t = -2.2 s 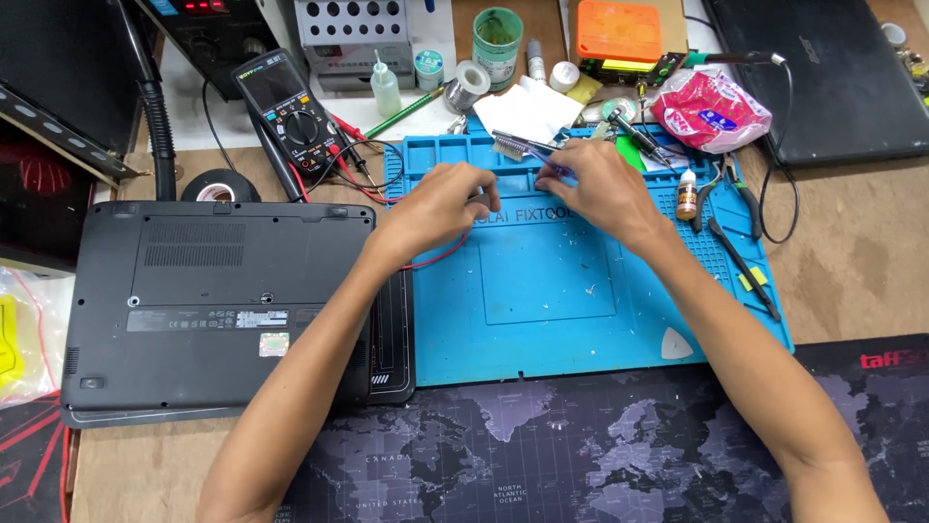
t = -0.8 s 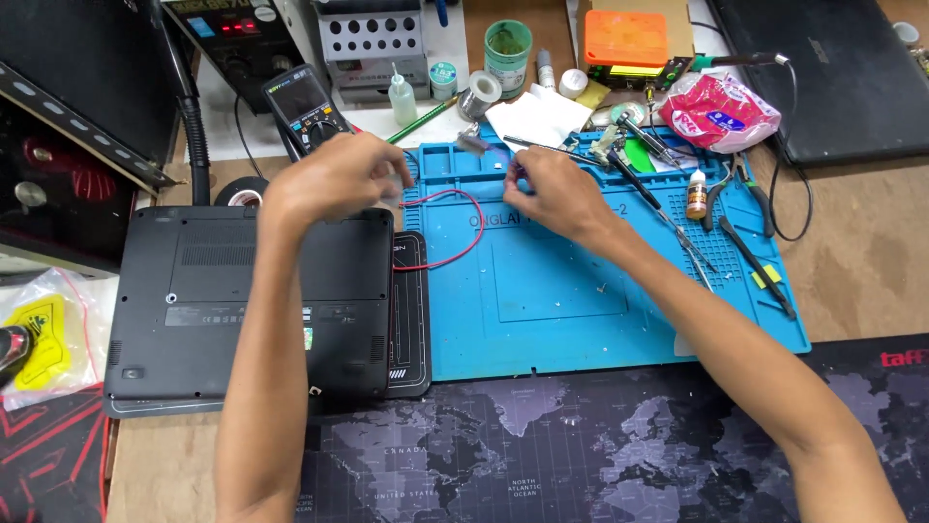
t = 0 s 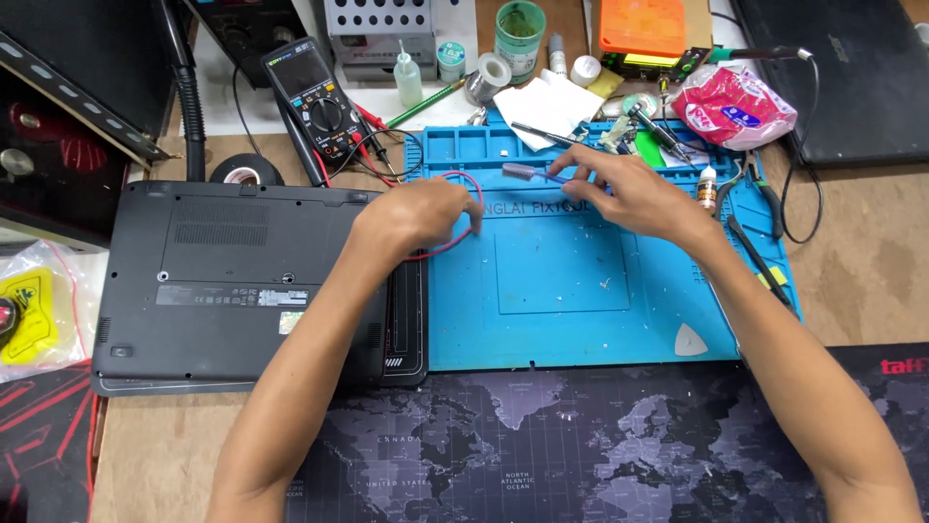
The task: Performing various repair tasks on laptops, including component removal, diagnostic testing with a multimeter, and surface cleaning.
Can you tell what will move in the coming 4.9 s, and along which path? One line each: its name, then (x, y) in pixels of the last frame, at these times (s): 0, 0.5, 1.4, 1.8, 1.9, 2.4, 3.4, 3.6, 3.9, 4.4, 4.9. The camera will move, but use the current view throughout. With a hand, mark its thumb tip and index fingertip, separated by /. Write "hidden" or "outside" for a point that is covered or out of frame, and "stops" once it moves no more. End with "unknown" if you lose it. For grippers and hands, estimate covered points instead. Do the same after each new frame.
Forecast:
purple toothbrush: (563, 180) (533, 191) (529, 169) (533, 181) (531, 195) (527, 189) (513, 254) (546, 201) (568, 228) (607, 236) (607, 236)
red multimeter lead: (478, 192) (443, 153) (423, 130) (440, 133) (439, 135) (444, 137) (444, 133) (462, 144) (472, 168) stops
left hand: (435, 228)/(470, 231) (389, 190)/(399, 191) (379, 189)/(396, 181) (391, 190)/(425, 179) (391, 191)/(427, 178) (392, 196)/(435, 175) (391, 192)/(437, 171) (409, 205)/(462, 186) (457, 229)/(502, 218) (445, 231)/(479, 190) (250, 264)/(258, 236)
right hand: (566, 186)/(551, 177) (535, 197)/(517, 192) (522, 174)/(506, 172) (528, 184)/(515, 176) (530, 188)/(518, 181) (520, 187)/(507, 183) (506, 245)/(494, 250) (544, 198)/(531, 198) (569, 224)/(557, 227) (487, 246)/(468, 242) (250, 256)/(250, 256)

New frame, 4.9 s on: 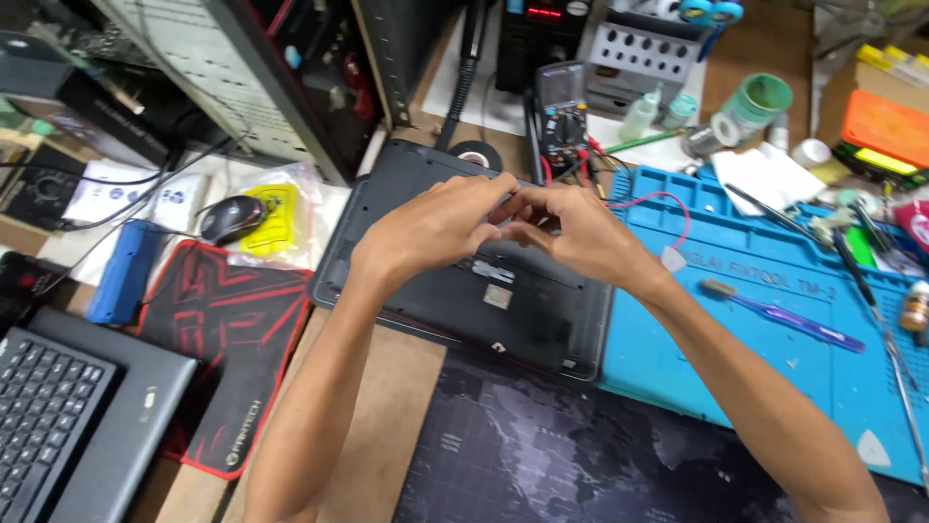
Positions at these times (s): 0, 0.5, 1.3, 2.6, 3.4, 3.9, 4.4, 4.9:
left hand: (498, 235)/(510, 213) (380, 144)/(411, 109) (277, 47)/(277, 11) outside outside outside outside (480, 176)/(475, 178)
right hand: (505, 228)/(502, 228) (378, 102)/(383, 127) outside/(264, 34) outside outside outside outside (504, 154)/(502, 189)

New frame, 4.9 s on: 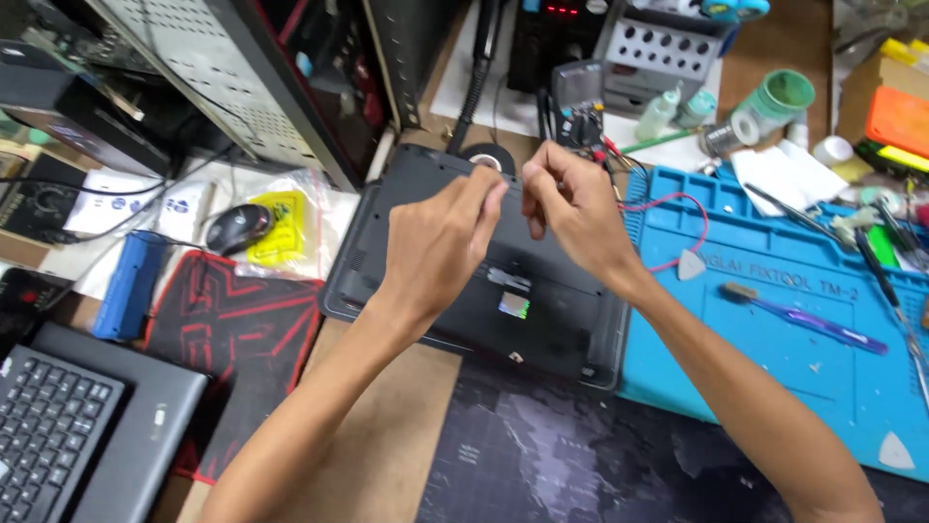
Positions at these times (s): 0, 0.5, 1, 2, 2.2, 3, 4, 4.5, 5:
purple toothbrush: (803, 318) (803, 318) (766, 303) (754, 318) (754, 318) (776, 279) (711, 289) (747, 255) (779, 264)
red multimeter lead: (704, 215) (704, 215) (704, 215) (704, 215) (704, 215) (704, 215) (699, 235) (679, 232) (677, 231)
grey triangular pry pick: (691, 264) (691, 264) (691, 264) (691, 264) (691, 264) (691, 264) (667, 250) (649, 251) (647, 250)
left hand: (502, 188)/(496, 189) (626, 260)/(620, 251) (716, 294)/(719, 279) (714, 282)/(710, 277) (706, 284)/(705, 276) (645, 274)/(666, 243) (654, 235)/(678, 224) (641, 261)/(653, 217) (639, 263)/(638, 224)
right hand: (524, 163)/(523, 198) (660, 265)/(660, 285) (766, 326)/(766, 305) (777, 316)/(772, 309) (783, 311)/(781, 308) (816, 285)/(795, 285) (743, 294)/(724, 286) (771, 262)/(757, 245) (818, 272)/(805, 250)

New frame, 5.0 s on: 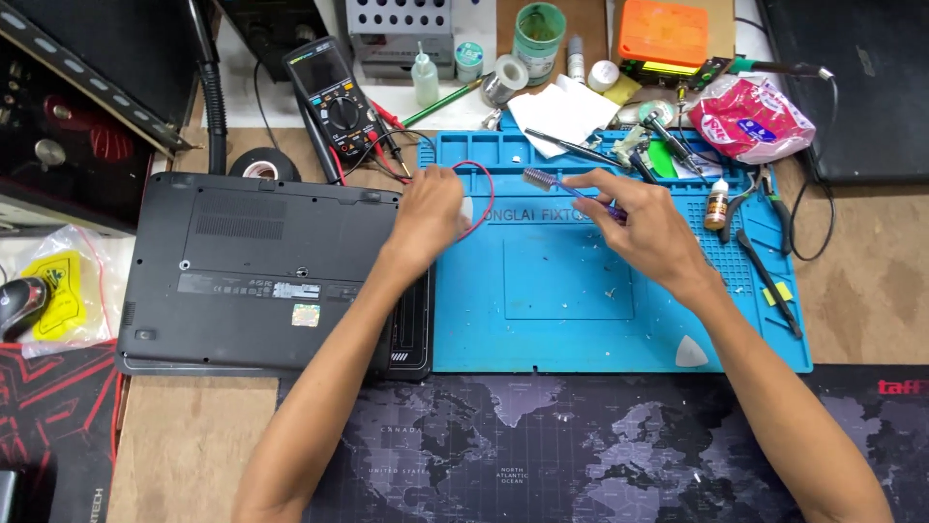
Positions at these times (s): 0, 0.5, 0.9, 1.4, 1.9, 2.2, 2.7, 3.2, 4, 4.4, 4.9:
purple toothbrush: (581, 196) (518, 214) (492, 235) (511, 192) (497, 259) (545, 257) (573, 346) (609, 244) (526, 333) (640, 199) (687, 168)
red multimeter lead: (491, 186) (491, 199) (478, 226) (470, 199) (449, 166) (478, 186) (478, 189) (474, 180) stops
grey triangular pry pick: (466, 212) (480, 159) stops
left hand: (463, 227)/(450, 189) (471, 160)/(472, 153) (430, 193)/(429, 194) (432, 241)/(430, 236) (420, 217)/(407, 226) (458, 231)/(449, 238) (451, 227)/(483, 170) (444, 223)/(488, 207) (448, 220)/(478, 195) stops
right hand: (582, 204)/(566, 185) (520, 225)/(501, 210) (500, 238)/(478, 233) (510, 202)/(493, 185) (509, 275)/(501, 274) (538, 295)/(530, 301) (592, 336)/(582, 341) (597, 275)/(575, 264) (538, 315)/(519, 316) (622, 220)/(605, 202) (670, 179)/(663, 166)

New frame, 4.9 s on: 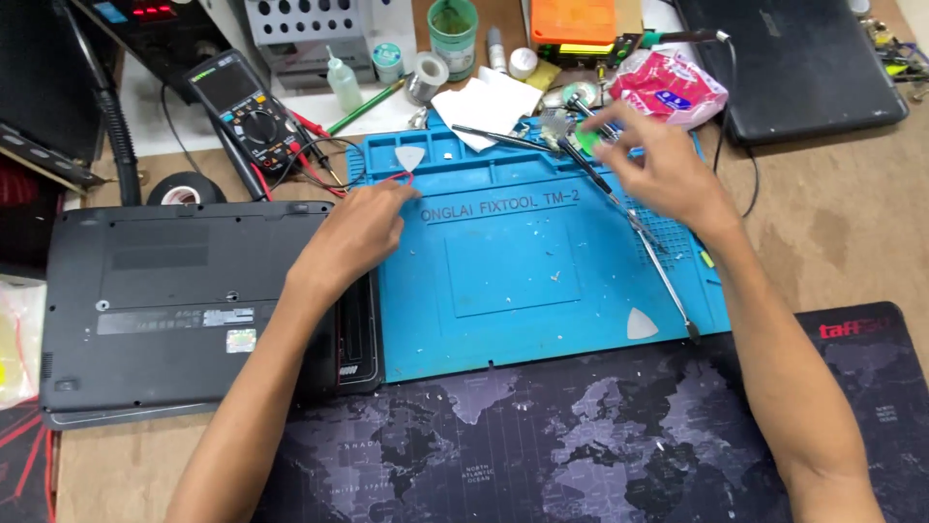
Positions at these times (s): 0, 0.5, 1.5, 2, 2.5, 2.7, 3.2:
purple toothbrush: (607, 135) (566, 100) (567, 93) (718, 256) (662, 203) (647, 215) (736, 295)
crumpled pale tape scrap: (553, 128) (559, 130) (561, 151) (741, 317) (745, 346) stops
left hand: (385, 212)/(413, 188) (472, 144)/(479, 133) (552, 116)/(554, 122) (617, 222)/(614, 233) (585, 203)/(586, 204) (551, 201)/(556, 198) (624, 253)/(623, 256)
right hand: (592, 148)/(585, 136) (553, 118)/(554, 110) (549, 125)/(548, 114) (743, 282)/(729, 278) (674, 224)/(663, 200) (658, 233)/(640, 213) (727, 347)/(704, 299)

